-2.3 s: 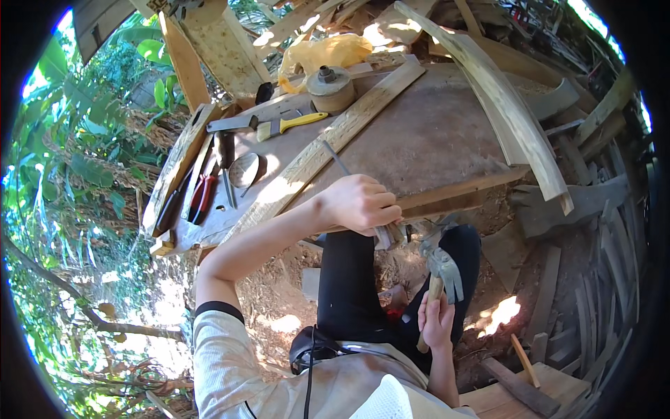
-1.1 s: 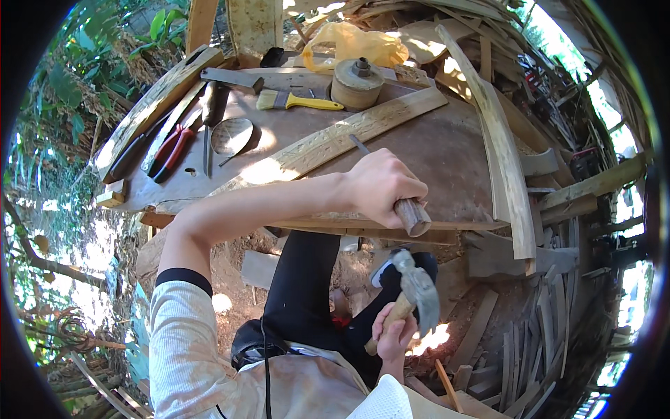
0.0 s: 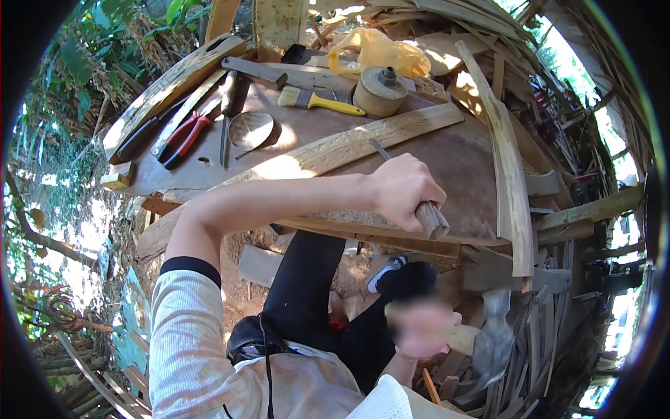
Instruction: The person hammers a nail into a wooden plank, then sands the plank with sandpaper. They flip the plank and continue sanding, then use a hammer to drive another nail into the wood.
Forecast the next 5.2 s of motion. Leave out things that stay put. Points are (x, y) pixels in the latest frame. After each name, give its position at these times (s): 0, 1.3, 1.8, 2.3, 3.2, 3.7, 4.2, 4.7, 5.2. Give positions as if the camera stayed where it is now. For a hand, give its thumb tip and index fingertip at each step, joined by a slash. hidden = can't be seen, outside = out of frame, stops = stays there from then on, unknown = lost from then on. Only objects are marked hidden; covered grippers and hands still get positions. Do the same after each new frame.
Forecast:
claw hammer with wooden handle: (468, 337) (451, 304) (480, 316) (455, 334) (460, 308) (462, 306) (436, 309) (424, 300) (403, 313)
chisel with brown wooden handle: (412, 194) (415, 202) (418, 196) (413, 189) (415, 182) (410, 200) (408, 191) (397, 193) (377, 184)
left hand: (422, 217)/(423, 208) (426, 226)/(426, 216) (425, 217)/(428, 205) (420, 214)/(424, 203) (424, 203)/(423, 190) (419, 224)/(421, 213) (417, 219)/(418, 209) (409, 225)/(409, 214) (395, 216)/(397, 198)
right hand: (450, 347)/(421, 322) (442, 323)/(417, 304) (458, 335)/(443, 310) (435, 356)/(422, 312) (439, 325)/(419, 304) (441, 315)/(424, 307) (420, 312)/(407, 301) (413, 318)/(397, 300) (399, 325)/(378, 326)

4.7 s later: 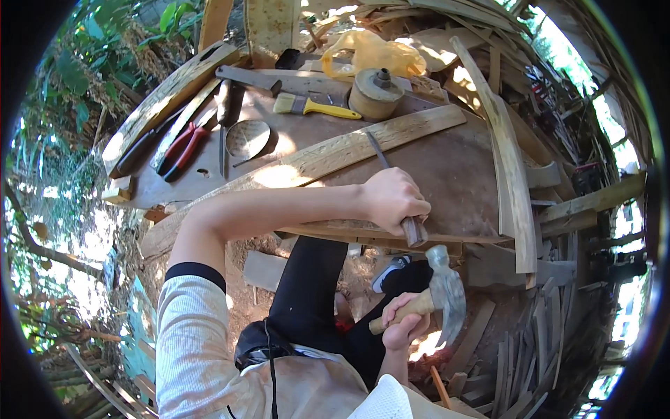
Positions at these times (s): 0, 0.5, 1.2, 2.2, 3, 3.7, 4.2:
claw hammer with wooden handle: (427, 301) (414, 319) (425, 343) (431, 284) (351, 113) (394, 142) (394, 142)
chisel with brown wooden handle: (398, 194) (384, 190) (293, 126) (401, 172) stops
long pale wooden plank: (310, 163) (310, 163) (310, 163) (310, 163) (310, 163) (347, 171) (343, 175)
round sandpaper disc: (247, 138) (247, 138) hidden (254, 221) (265, 253) (431, 239) hidden
left hand: (410, 226)/(410, 216) (396, 218)/(397, 200) (260, 134)/(237, 124) (232, 215)/(228, 219) (240, 257)/(247, 255) (346, 228)/(330, 179) (281, 244)/(294, 238)
right hand: (416, 320)/(400, 301) (404, 326)/(383, 327) (402, 337)/(384, 339) (406, 282)/(398, 276) (278, 130)/(299, 127) (440, 262)/(437, 248) (385, 179)/(371, 162)

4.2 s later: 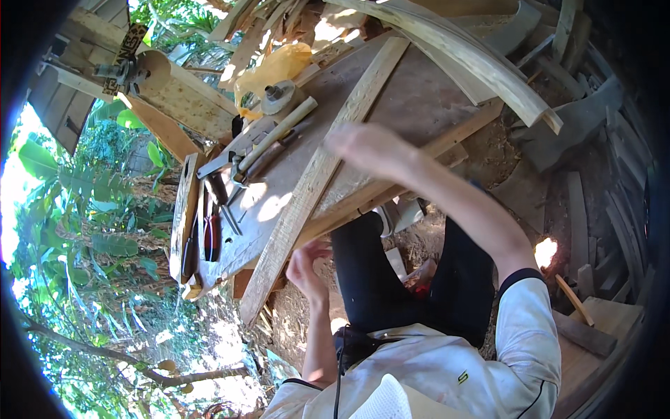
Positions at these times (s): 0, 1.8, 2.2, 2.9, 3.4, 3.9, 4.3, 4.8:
long pale wooden plank: (319, 171) (317, 180) (321, 176) (320, 180) (311, 193) (318, 191) (321, 195) (318, 199)
round sandpaper disc: hidden (333, 148) (364, 110) (382, 101) (345, 156) (404, 83) (392, 98) (392, 86)
left hand: (300, 251)/(315, 240) (273, 270)/(286, 261) (262, 278)/(278, 279) (255, 270)/(268, 265) (253, 266)/(264, 260) (257, 270)/(271, 268) (261, 272)/(278, 271) (258, 271)/(273, 268)
right hand: (349, 149)/(332, 145) (341, 165)/(337, 160) (343, 149)/(342, 141) (369, 143)/(369, 141) (356, 146)/(357, 144) (373, 142)/(372, 142) (376, 135)/(376, 134) (394, 100)/(392, 99)

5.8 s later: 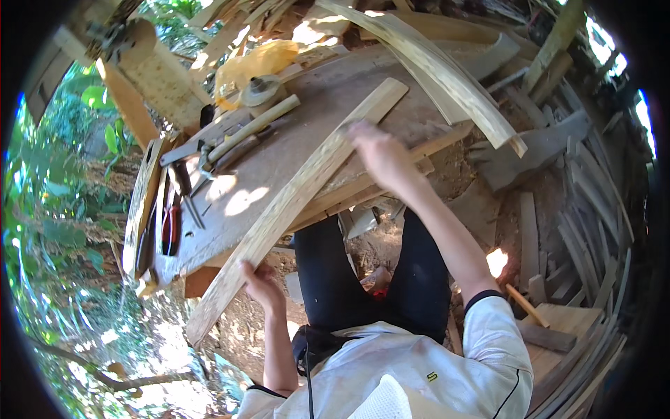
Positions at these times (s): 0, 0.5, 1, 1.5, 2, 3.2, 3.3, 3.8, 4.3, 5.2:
long pale wooden plank: (292, 198) (283, 213) (284, 210) (290, 204) (298, 194) (299, 177) (295, 178) (293, 186) (289, 198) (292, 206)
round sandpaper disc: (356, 129) (306, 167) (244, 249) (222, 303) (247, 288) (332, 129) (291, 194) (316, 156) (321, 157) (389, 104)
left hand: (241, 260)/(258, 257) (232, 283)/(242, 267) (240, 290)/(229, 275) (262, 288)/(240, 281) (283, 290)/(260, 280) (247, 269)/(263, 267) (251, 270)/(264, 261) (247, 266)/(257, 254) (239, 265)/(260, 261) (234, 272)/(242, 262)
right hand: (361, 142)/(356, 133) (308, 182)/(300, 174) (259, 262)/(247, 251) (246, 296)/(231, 282) (267, 292)/(250, 279) (327, 168)/(319, 157) (304, 206)/(295, 190) (318, 183)/(310, 175) (322, 179)/(318, 166) (372, 133)/(373, 134)

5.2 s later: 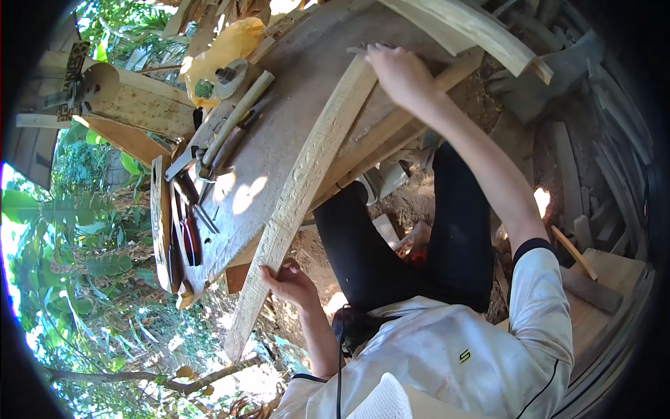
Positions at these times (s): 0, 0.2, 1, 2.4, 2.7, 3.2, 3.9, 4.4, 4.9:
long pale wooden plank: (300, 188) (294, 200) (298, 184) (285, 187) (286, 186) (290, 189) (281, 187) (274, 186) (270, 178)
round sandpaper disc: (372, 50) (325, 129) (301, 158) (286, 330) (287, 329) (284, 188) (291, 117) (275, 151) (319, 57)
left hand: (257, 271)/(264, 258) (260, 272)/(266, 258) (285, 258)/(299, 238) (299, 239)/(300, 225) (298, 232)/(301, 220) (304, 239)/(311, 228) (278, 269)/(300, 277) (259, 289)/(276, 292) (237, 296)/(243, 287)
right hand: (362, 87)/(364, 88) (345, 123)/(343, 119) (311, 159)/(307, 156) (302, 332)/(290, 321) (296, 329)/(287, 320) (301, 211)/(295, 200) (306, 151)/(301, 146) (292, 136)/(294, 136) (316, 98)/(322, 98)

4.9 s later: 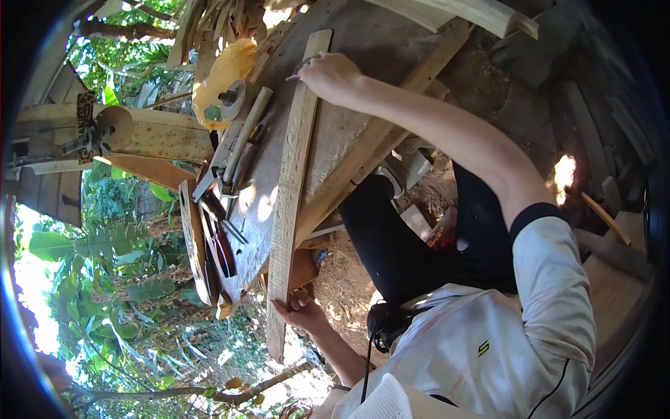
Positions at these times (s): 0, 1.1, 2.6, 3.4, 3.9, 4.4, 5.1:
long pale wooden plank: (290, 189) (313, 186) (305, 199) (303, 203) (300, 190) (304, 176) (301, 187)
round sandpaper disc: (308, 67) (337, 109) (323, 132) (310, 186) (312, 134) (315, 168) (320, 91)
left hand: (273, 303)/(278, 295) (270, 300)/(270, 281) (326, 229)/(312, 209) (316, 225)/(264, 214) (316, 207)/(273, 199) (316, 214)/(291, 202) (314, 217)/(292, 203)
right hand: (314, 106)/(321, 105) (342, 131)/(328, 120) (323, 150)/(316, 139) (318, 202)/(310, 189) (317, 167)/(303, 161) (316, 184)/(307, 177) (324, 88)/(319, 85)

